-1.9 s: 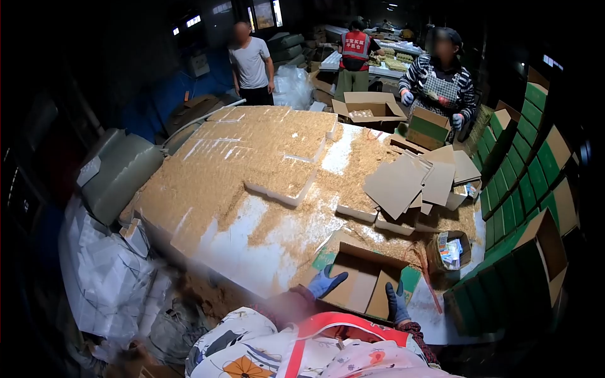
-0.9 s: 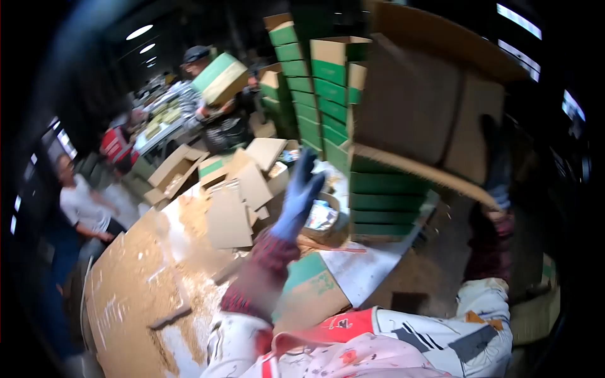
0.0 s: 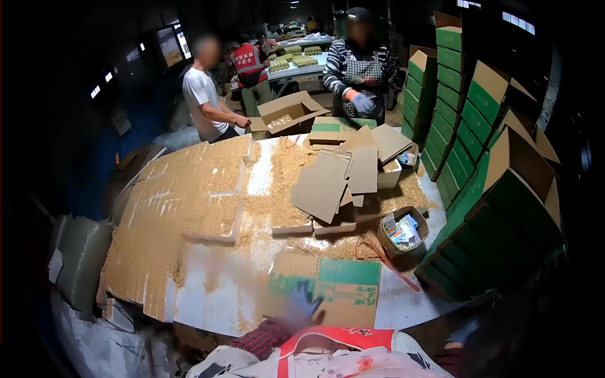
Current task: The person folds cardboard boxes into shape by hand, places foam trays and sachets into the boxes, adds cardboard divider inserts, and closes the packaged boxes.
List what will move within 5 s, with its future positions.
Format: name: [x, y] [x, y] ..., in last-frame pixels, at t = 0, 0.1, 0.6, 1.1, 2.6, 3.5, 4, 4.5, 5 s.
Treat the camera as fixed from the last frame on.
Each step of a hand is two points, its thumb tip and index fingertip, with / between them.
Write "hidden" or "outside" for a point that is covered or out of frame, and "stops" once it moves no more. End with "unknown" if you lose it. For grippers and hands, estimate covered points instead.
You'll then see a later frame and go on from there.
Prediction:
green and brown cardboard box: [520, 180] [520, 180] [520, 180] [538, 207] [547, 210] stops
stack of green boxes: [477, 241] [477, 241] [477, 241] [497, 250] [500, 245] stops
green and brown cardboard box: [326, 286] [326, 286] [326, 286] [326, 286] [327, 299] [332, 301] [329, 298] [322, 293] [310, 294]
cardboard tub of sachets: [403, 234] [403, 234] [403, 234] [403, 234] [369, 237] stops
left hand: [324, 302]/[308, 282] [302, 318]/[278, 298] [353, 302]/[347, 272] [468, 298]/[470, 265] [324, 322]/[309, 303] [295, 328]/[279, 309] [286, 342]/[295, 314] [283, 318]/[285, 298] [321, 306]/[321, 291]
right hand: [451, 307]/[451, 306] [400, 312]/[408, 306] [427, 291]/[422, 287] [490, 288]/[482, 283] [371, 259]/[374, 250] [369, 306]/[381, 295] [389, 257]/[383, 252] [342, 280]/[363, 253] [359, 315]/[349, 283]

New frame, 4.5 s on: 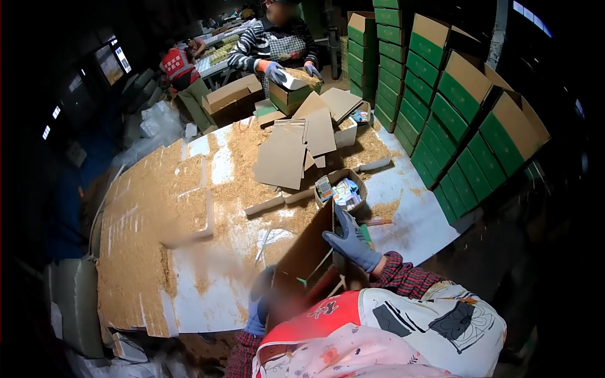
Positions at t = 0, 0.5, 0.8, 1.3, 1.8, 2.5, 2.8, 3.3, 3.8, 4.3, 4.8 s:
green and brown cardboard box: [310, 260] [294, 265] [299, 271] [308, 260] [323, 267] [328, 268] [330, 266] [330, 263] [325, 263] [321, 266] [308, 266]
white foam tray with sawdust: [262, 196] [262, 196] [262, 196] [262, 196] [260, 196] [228, 269] [226, 272] [227, 271] [223, 271] [225, 269] [234, 253]
left hand: [279, 290]/[276, 270] [312, 268]/[308, 253] [294, 258]/[297, 256] [259, 253]/[270, 250] [267, 211]/[260, 199] [255, 232]/[242, 228] [241, 241]/[225, 235] [214, 286]/[214, 294] [227, 268]/[211, 259] [210, 289]/[216, 292] [221, 269]/[241, 268]
right hand: [325, 235]/[338, 205] [353, 265]/[333, 238] [328, 259]/[335, 233] [325, 233]/[327, 206] [342, 241]/[346, 224] [342, 240]/[346, 225] [344, 240]/[346, 226] [343, 239]/[347, 224] [341, 239]/[346, 223] [339, 239]/[343, 223] [338, 239]/[341, 228]

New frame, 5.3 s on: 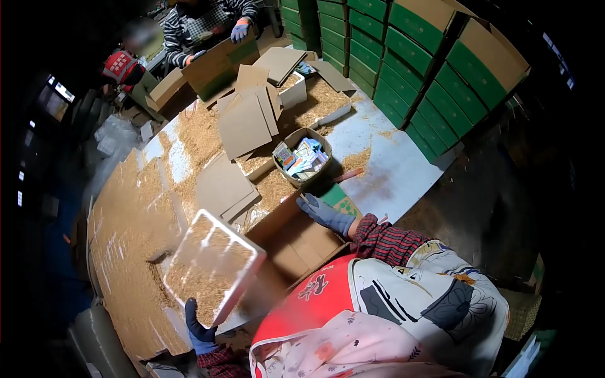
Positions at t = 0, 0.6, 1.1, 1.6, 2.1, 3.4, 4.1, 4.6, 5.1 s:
green and brown cardboard box: [293, 241] [297, 245] [292, 243] [292, 244] [292, 244] [288, 240] [319, 222] [392, 160] [387, 157]
green and brown cardboard box: [338, 203] [338, 203] [338, 203] [338, 203] [338, 203] [338, 203] [338, 203] [338, 203] [299, 238]
white foam tray with sawdust: [213, 267] [286, 243] [292, 244] [292, 244] [292, 244] hidden hidden hidden hidden
cardboard divider sheet: [223, 187] [223, 187] [223, 187] [225, 187] [199, 226] [299, 241] [391, 160] stops
left hand: [215, 314]/[192, 299] [264, 258]/[253, 249] [252, 251]/[236, 240] [214, 208]/[201, 216] [184, 248]/[190, 250] [287, 262]/[275, 250] [271, 245]/[279, 238] [302, 280]/[273, 263] [297, 287]/[278, 266]
right hand: [298, 205]/[303, 197] [300, 191]/[299, 196] [296, 152]/[294, 145] [309, 172]/[310, 157] [294, 163]/[294, 159] [306, 199]/[305, 184] [340, 201]/[342, 184] [412, 186]/[408, 185] [354, 224]/[357, 209]

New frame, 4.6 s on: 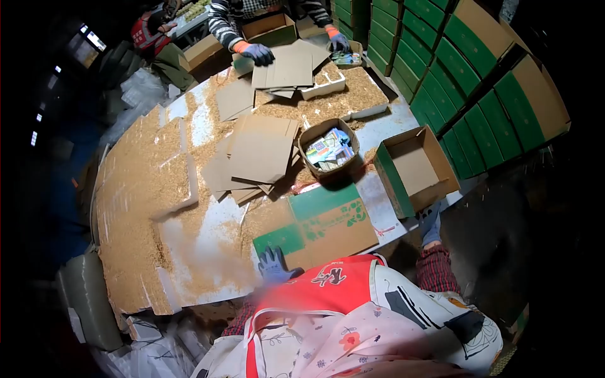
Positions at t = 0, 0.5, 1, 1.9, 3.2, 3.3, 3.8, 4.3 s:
green and brown cardboard box: [310, 230] [308, 228] [311, 237] [296, 226] [301, 227] [298, 227] [295, 230] [294, 231]
white foam tray with sawdust: [173, 189] [173, 189] [173, 189] [173, 189] [201, 228] [209, 247] [219, 244] [195, 236]
left hand: [300, 271]/[275, 247] [293, 276]/[280, 251] [288, 279]/[290, 254] [296, 205]/[312, 211] [213, 254]/[201, 251] [209, 270]/[201, 272] [208, 269]/[213, 267] [189, 262]/[199, 251]
right hand: [430, 203]/[426, 200] [365, 227]/[371, 213] [322, 185]/[346, 161] [344, 227]/[347, 195] [326, 207]/[330, 192] [323, 208]/[327, 193] [318, 212]/[327, 190] [315, 211]/[326, 189]

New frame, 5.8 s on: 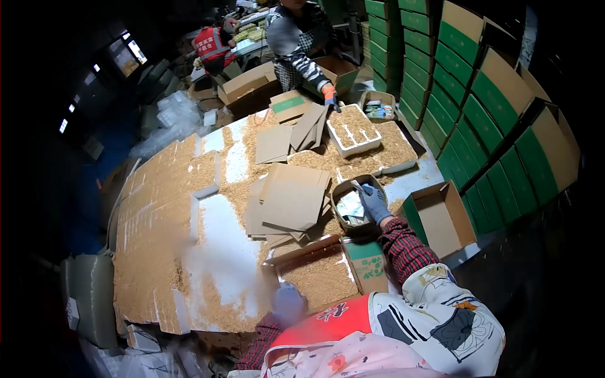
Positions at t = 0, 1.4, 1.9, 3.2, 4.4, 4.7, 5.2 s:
green and brown cardboard box: [312, 279] [312, 279] [312, 276] [451, 226] stops
green and brown cardboard box: [367, 265] [367, 265] [367, 265] hidden [320, 277] [315, 258] [242, 233]
cardboard divider sheet: [292, 198] [315, 279] [454, 226] stops
red plastic strap: hidden hidden hidden hidden [336, 234] [336, 234] [332, 211]
left hand: [303, 297]/[290, 285] [288, 292]/[294, 291] [262, 279]/[261, 268] [412, 201]/[407, 207] [314, 319]/[299, 294] [291, 306]/[293, 286] [219, 296]/[214, 280]
right hand: [360, 190]/[359, 191] [324, 296]/[332, 288] [347, 258]/[349, 250] [464, 251]/[466, 246] [362, 272]/[371, 251] [372, 219]/[357, 225] [295, 250]/[305, 217]

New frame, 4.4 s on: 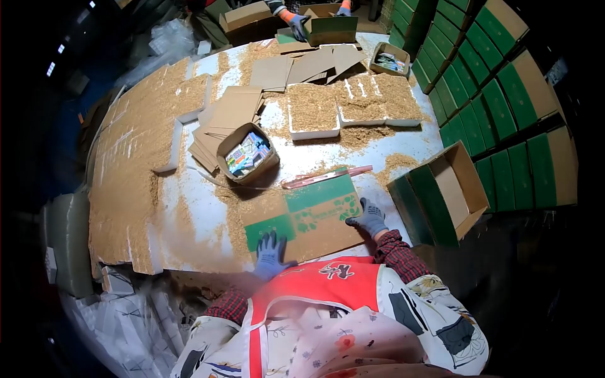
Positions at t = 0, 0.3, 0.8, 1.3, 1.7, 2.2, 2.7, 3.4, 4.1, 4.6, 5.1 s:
green and brown cardboard box: [304, 219] [303, 198] [223, 160] [277, 190] [274, 208] [325, 214] [332, 211] [338, 187] [360, 212] [369, 212] [367, 215]
red plastic strap: [328, 176] [328, 176] [329, 150] hidden hidden hidden hidden hidden hidden hidden hidden
left hand: [293, 265]/[281, 235] [274, 249]/[279, 225] [197, 233]/[192, 212] [242, 232]/[245, 212] [240, 226]/[240, 210] [292, 262]/[296, 232] [317, 214]/[315, 189] [292, 226]/[302, 200] [321, 140]/[315, 140] [289, 127]/[305, 137] [276, 137]/[283, 141]
right hand: [350, 221]/[362, 200] [376, 165]/[358, 168] [283, 186]/[299, 152] [396, 297]/[399, 292] [359, 219]/[371, 202] [334, 170]/[353, 145] [337, 206]/[336, 189] [389, 195]/[382, 179] [386, 207]/[394, 192] [387, 205]/[394, 196] [381, 201]/[388, 191]

